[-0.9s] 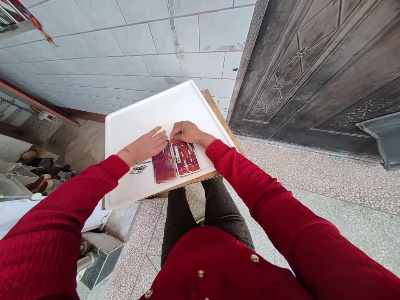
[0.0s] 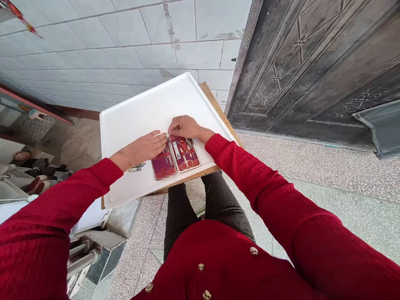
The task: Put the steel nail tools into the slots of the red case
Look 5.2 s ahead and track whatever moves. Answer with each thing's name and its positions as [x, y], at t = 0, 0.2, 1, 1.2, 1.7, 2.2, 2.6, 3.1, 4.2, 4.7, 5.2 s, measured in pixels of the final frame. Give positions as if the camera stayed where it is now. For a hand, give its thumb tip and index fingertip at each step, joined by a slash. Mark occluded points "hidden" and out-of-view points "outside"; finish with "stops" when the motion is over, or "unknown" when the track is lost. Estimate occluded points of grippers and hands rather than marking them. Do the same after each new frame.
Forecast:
slim steel nail tool: [170, 145] [170, 146] [169, 151] [169, 151] [174, 160] [175, 158] [176, 158] [170, 157] [170, 153] [173, 153] [176, 156]
left hand: [156, 147]/[166, 150] [155, 146]/[165, 149] [157, 183]/[162, 180] [160, 187]/[164, 185] [167, 191]/[165, 187] [168, 190]/[166, 186] [168, 190]/[166, 185] stops
right hand: [172, 132]/[168, 135] [172, 132]/[168, 134] [170, 135]/[169, 136] [172, 137]/[170, 138] [163, 152]/[167, 154] [169, 152]/[169, 152] [169, 154]/[168, 153] [160, 151]/[163, 156] [162, 146]/[164, 151] [167, 147]/[167, 149] [170, 151]/[167, 152]

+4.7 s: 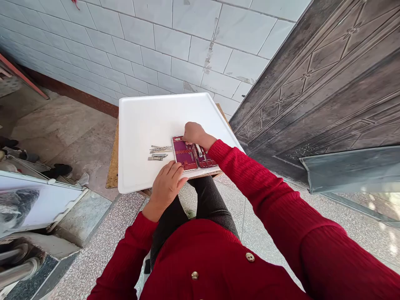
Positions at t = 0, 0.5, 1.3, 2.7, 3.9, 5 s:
slim steel nail tool: [189, 148] [190, 152] [155, 147] stops
flat steel nail file: hidden hidden hidden [190, 149] [160, 135] [165, 148]
right hand: [187, 141]/[186, 143] [188, 145]/[186, 145] [159, 143]/[158, 147] [188, 144]/[187, 147] [161, 140]/[162, 140] [201, 137]/[202, 136]

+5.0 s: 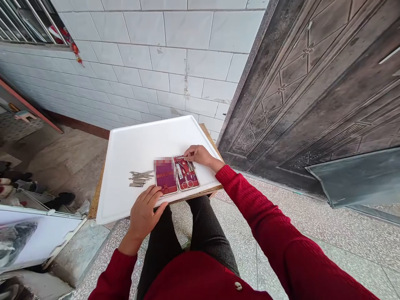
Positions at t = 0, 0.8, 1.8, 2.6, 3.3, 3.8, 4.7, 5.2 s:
steel cuticle nippers: [186, 158] [192, 151] [174, 153] [161, 156] stops
steel nail clipper: [179, 172] [179, 172] [179, 172] [179, 172] [184, 169] [187, 150] stops
right hand: [184, 159]/[185, 158] [191, 149]/[192, 151] [183, 139]/[183, 141] [179, 169]/[185, 172] [186, 169]/[191, 173] [190, 151]/[191, 152] [192, 168]/[195, 170] [193, 182]/[192, 183]

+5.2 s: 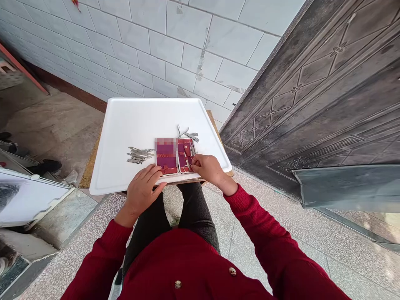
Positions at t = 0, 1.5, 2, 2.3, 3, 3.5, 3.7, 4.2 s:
small steel scissors: [188, 165] [195, 139] [190, 131] [190, 132] [190, 132] [190, 132] [190, 132] hidden
thin steel pick: [192, 149] [192, 149] [192, 149] [194, 149] [194, 134] [192, 130] stops
right hand: [193, 167]/[192, 168] [197, 143]/[200, 147] [194, 135]/[195, 136] [192, 148]/[197, 151] [191, 132]/[195, 137] [194, 142]/[195, 145] [193, 149]/[194, 155] [191, 151]/[192, 151]

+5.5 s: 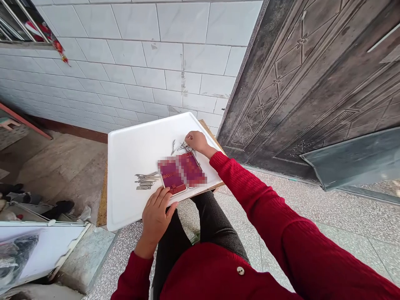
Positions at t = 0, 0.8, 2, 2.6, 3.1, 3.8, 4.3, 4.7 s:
left hand: [174, 201]/[173, 194] [175, 202]/[173, 195] [176, 204]/[174, 197] [176, 205]/[174, 196] [151, 203]/[153, 195] [148, 198]/[150, 190] [140, 179]/[144, 181] [139, 178]/[143, 177]
right hand: [188, 142]/[185, 144] [189, 149]/[187, 151] [187, 154]/[185, 156] [188, 154]/[185, 155] [159, 176]/[156, 183] [155, 174]/[154, 178] [155, 171]/[156, 176] [154, 170]/[155, 173]

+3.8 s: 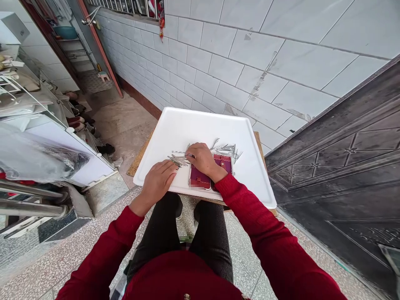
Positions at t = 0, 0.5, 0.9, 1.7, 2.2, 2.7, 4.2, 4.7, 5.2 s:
flat steel nail file: hidden hidden hidden [189, 148] [189, 148] [189, 148] [189, 148] [186, 141] [182, 141]
left hand: [174, 172]/[179, 167] [175, 153]/[176, 156] [173, 151]/[177, 153] [171, 150]/[175, 151] [172, 151]/[174, 154] [177, 148]/[177, 153] [184, 151]/[191, 147] [184, 149]/[189, 151] [185, 143]/[184, 144]
right hand: [188, 155]/[186, 159] [189, 153]/[188, 158] [189, 152]/[187, 155] [191, 153]/[190, 157] [191, 152]/[190, 157] [191, 149]/[190, 152] [197, 155]/[194, 156] [197, 155]/[195, 157] [192, 151]/[196, 152]

